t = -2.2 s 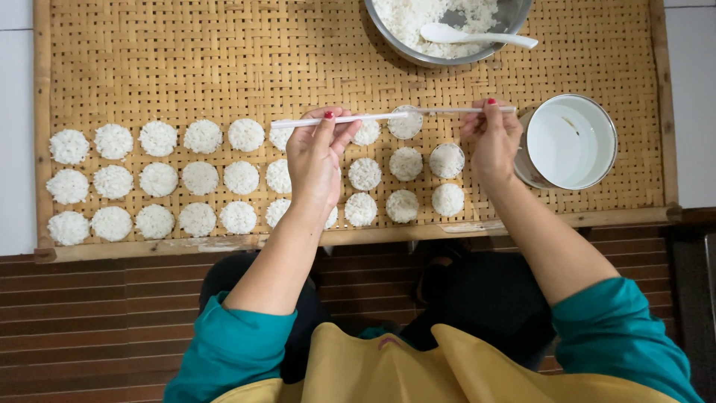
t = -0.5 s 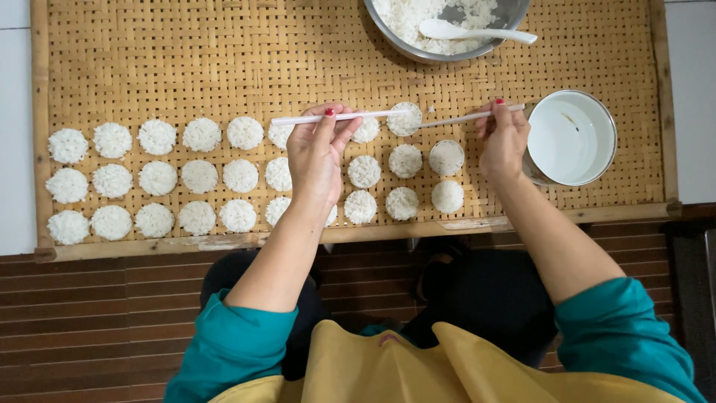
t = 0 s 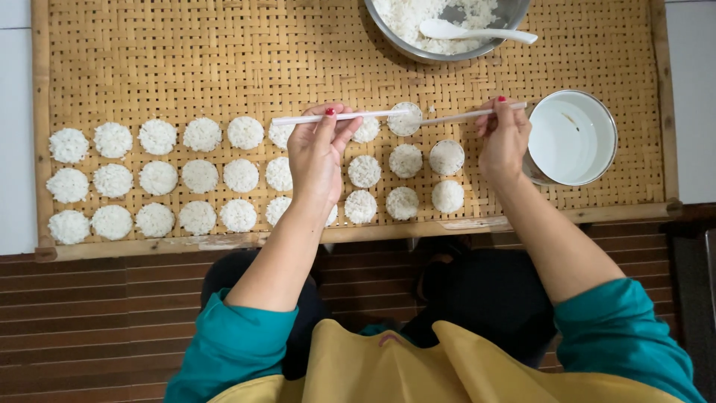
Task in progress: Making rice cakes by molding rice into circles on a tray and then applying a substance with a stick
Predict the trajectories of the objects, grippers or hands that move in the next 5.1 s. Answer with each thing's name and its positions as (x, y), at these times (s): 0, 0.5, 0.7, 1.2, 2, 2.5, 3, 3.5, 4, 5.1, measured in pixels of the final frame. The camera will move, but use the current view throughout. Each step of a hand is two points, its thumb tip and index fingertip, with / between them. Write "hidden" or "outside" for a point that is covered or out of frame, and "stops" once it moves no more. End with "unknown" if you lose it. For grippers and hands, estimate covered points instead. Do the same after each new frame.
white chopstick: (340, 116) (340, 117) (341, 117) (341, 116) (402, 108) (415, 105) (387, 116) (423, 103) (417, 98) (417, 97)
white chopstick: (470, 114) (468, 114) (464, 115) (456, 110) (495, 105) (499, 104) (490, 109) (497, 105) stops
left hand: (327, 110)/(335, 108) (328, 111)/(336, 109) (328, 111)/(336, 109) (328, 111)/(336, 108) (407, 104)/(412, 103) (417, 103)/(425, 104) (393, 114)/(399, 113) (427, 100)/(431, 99) (420, 96)/(428, 95) (421, 94)/(430, 94)
right hand: (504, 96)/(490, 104) (498, 97)/(485, 105) (494, 99)/(482, 107) (486, 96)/(472, 104) (531, 89)/(513, 101) (531, 89)/(512, 99) (513, 95)/(494, 105) (524, 92)/(505, 102) (529, 89)/(509, 97) (525, 94)/(503, 104)

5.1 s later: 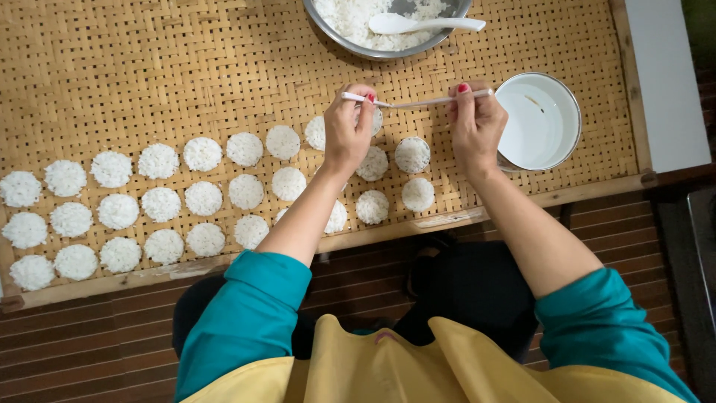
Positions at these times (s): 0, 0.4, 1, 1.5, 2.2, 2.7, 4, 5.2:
white chopstick: (366, 100) (369, 96) (355, 107) (349, 110) (338, 109) (294, 151) (282, 136) (286, 136)
white chopstick: (442, 100) (441, 102) (436, 108) (430, 104) (434, 106) (430, 107) (417, 108) (400, 112)
left hand: (369, 96)/(378, 95) (373, 93)/(378, 91) (359, 101)/(364, 98) (352, 108)/(360, 104) (339, 105)/(347, 104) (267, 146)/(284, 141) (254, 137)/(270, 132) (260, 134)/(276, 130)
right hand: (468, 85)/(449, 97) (465, 89)/(447, 99) (456, 93)/(440, 103) (454, 93)/(440, 101) (464, 89)/(447, 99) (462, 90)/(452, 97) (454, 92)/(440, 101) (428, 94)/(417, 104)

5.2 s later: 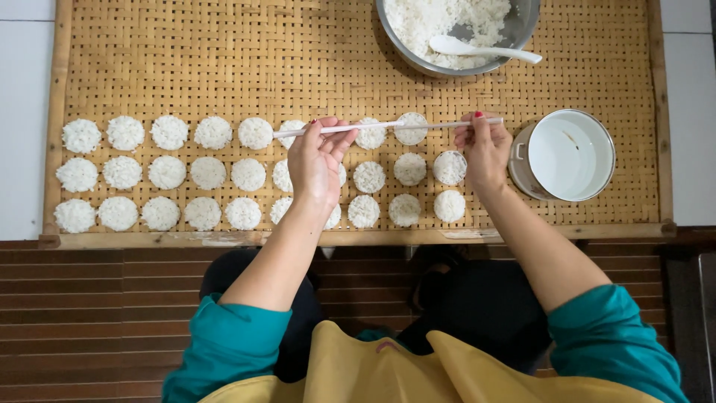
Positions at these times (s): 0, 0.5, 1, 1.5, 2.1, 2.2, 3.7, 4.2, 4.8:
white chopstick: (338, 129) (340, 129) (342, 131) (341, 131) (348, 140) (363, 153) (374, 176) (375, 183) (356, 168)
white chopstick: (447, 124) (460, 123) (470, 127) (470, 126) (494, 118) (460, 134) (383, 169) (382, 176) (361, 160)
left hand: (313, 123)/(329, 122) (315, 123)/(331, 123) (316, 123)/(332, 122) (315, 124)/(332, 123) (324, 127)/(342, 128) (347, 132)/(364, 134) (357, 156)/(370, 158) (355, 163)/(368, 165) (330, 144)/(346, 149)
right hand: (479, 111)/(465, 119) (497, 109)/(482, 116) (507, 114)/(495, 121) (506, 114)/(491, 121) (524, 119)/(516, 126) (477, 142)/(472, 142) (565, 164)/(554, 163) (557, 160)/(549, 156) (514, 177)/(519, 170)

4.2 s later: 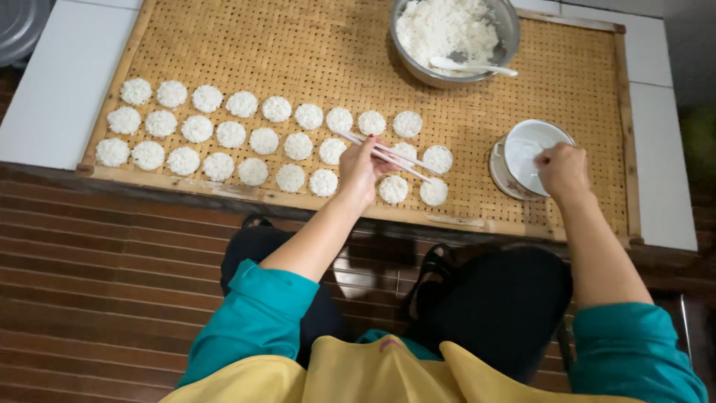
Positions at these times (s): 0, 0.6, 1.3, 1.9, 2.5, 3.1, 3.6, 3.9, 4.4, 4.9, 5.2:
white chopstick: (387, 158) (374, 139) (348, 112) (352, 114) (352, 114) (353, 114) (350, 115) (348, 115) (349, 113) (343, 99) (380, 73)
white chopstick: (394, 152) (378, 132) (352, 104) (355, 105) (357, 105) (357, 105) (355, 106) (353, 106) (355, 104) (355, 98) (382, 78)
small ring mold: (437, 159) (437, 159) (437, 159) (437, 159) (435, 155) (436, 152) (443, 121) (435, 121) (439, 111) stops
white plastic rice spoon: (469, 67) (469, 67) (469, 67) (469, 67) (469, 67) (469, 67) (469, 67) (469, 67) (469, 67) (471, 32) (456, 13)
left hand: (372, 138)/(383, 141) (354, 114)/(367, 122) (327, 95)/(338, 95) (329, 92)/(342, 98) (331, 90)/(343, 96) (331, 92)/(344, 97) (328, 93)/(340, 98) (326, 93)/(339, 98) (325, 91)/(338, 97) (327, 73)/(339, 81) (381, 50)/(381, 50)
right hand: (547, 163)/(540, 160) (509, 172)/(513, 166) (565, 146)/(564, 137) (455, 168)/(442, 133) (443, 172)/(428, 138) (443, 169)/(424, 135) (437, 142)/(442, 98) (424, 140)/(433, 109) (458, 78)/(454, 74) (486, 49)/(485, 38) (474, 35)/(465, 17)

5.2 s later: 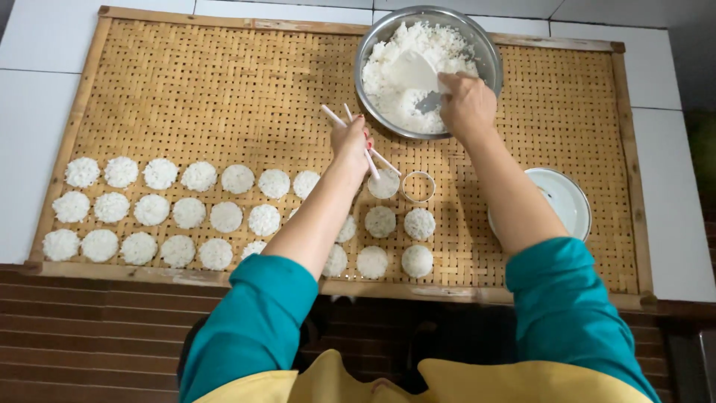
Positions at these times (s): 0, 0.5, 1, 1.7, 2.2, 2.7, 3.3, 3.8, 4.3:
white chopstick: (360, 138) (353, 142) (352, 147) (206, 224) (558, 264) (503, 228) (363, 144) stops
white chopstick: (362, 142) (355, 141) (354, 147) (211, 222) (566, 267) (509, 230) (368, 144) stops
white plastic rice spoon: (431, 79) (402, 121) (419, 112) (435, 115) (429, 114) (443, 107) (410, 108) (431, 81) (439, 94)
steel bowl of rice: (428, 73) (422, 89) (420, 88) (434, 82) (434, 82) (434, 82) (418, 71) stops
left hand: (359, 117)/(360, 116) (353, 117)/(353, 121) (357, 121)/(358, 127) (204, 192)/(206, 200) (609, 254)/(601, 238) (538, 210)/(545, 198) (372, 121)/(360, 112) (369, 122)/(368, 122) (375, 122)/(355, 107)
right hand: (454, 93)/(443, 76) (428, 116)/(406, 112) (438, 122)/(427, 107) (451, 145)/(443, 117) (455, 149)/(442, 116) (464, 133)/(460, 103) (432, 118)/(419, 110) (455, 93)/(442, 81) (464, 96)/(451, 96)

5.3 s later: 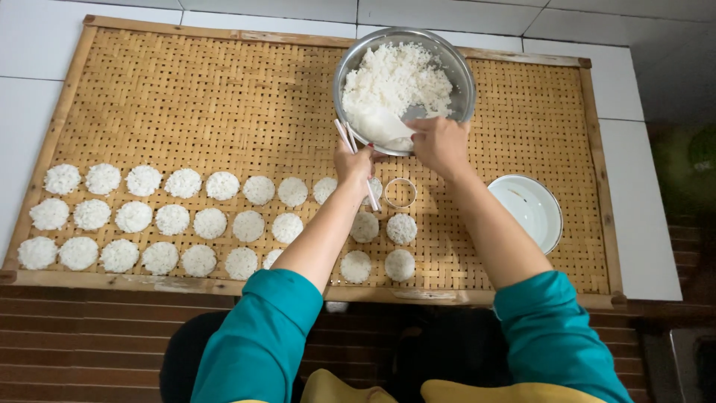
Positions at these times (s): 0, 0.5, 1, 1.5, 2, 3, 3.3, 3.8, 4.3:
white chopstick: (357, 166) (359, 163) (354, 158) (321, 188) (292, 224) (360, 227) (356, 179) (380, 179) (385, 187)
white chopstick: (362, 167) (364, 165) (360, 159) (329, 188) (295, 223) (424, 198) (432, 223) (420, 218) (451, 208)
white plastic rice spoon: (403, 130) (427, 130) (440, 189) (431, 192) (446, 183) (442, 132) stops
left hand: (365, 147)/(352, 133) (369, 147)/(349, 132) (368, 140)/(349, 130) (321, 157)/(330, 165) (290, 185)/(308, 192) (353, 185)/(377, 200) (353, 158)/(370, 162) (384, 161)/(389, 169) (389, 172)/(392, 181)
right hand: (420, 136)/(407, 128) (445, 141)/(435, 129) (471, 201)/(458, 188) (458, 200)/(445, 189) (468, 197)/(459, 186) (444, 199)/(435, 193) (435, 222)/(424, 220) (424, 225)/(414, 218) (464, 209)/(451, 205)

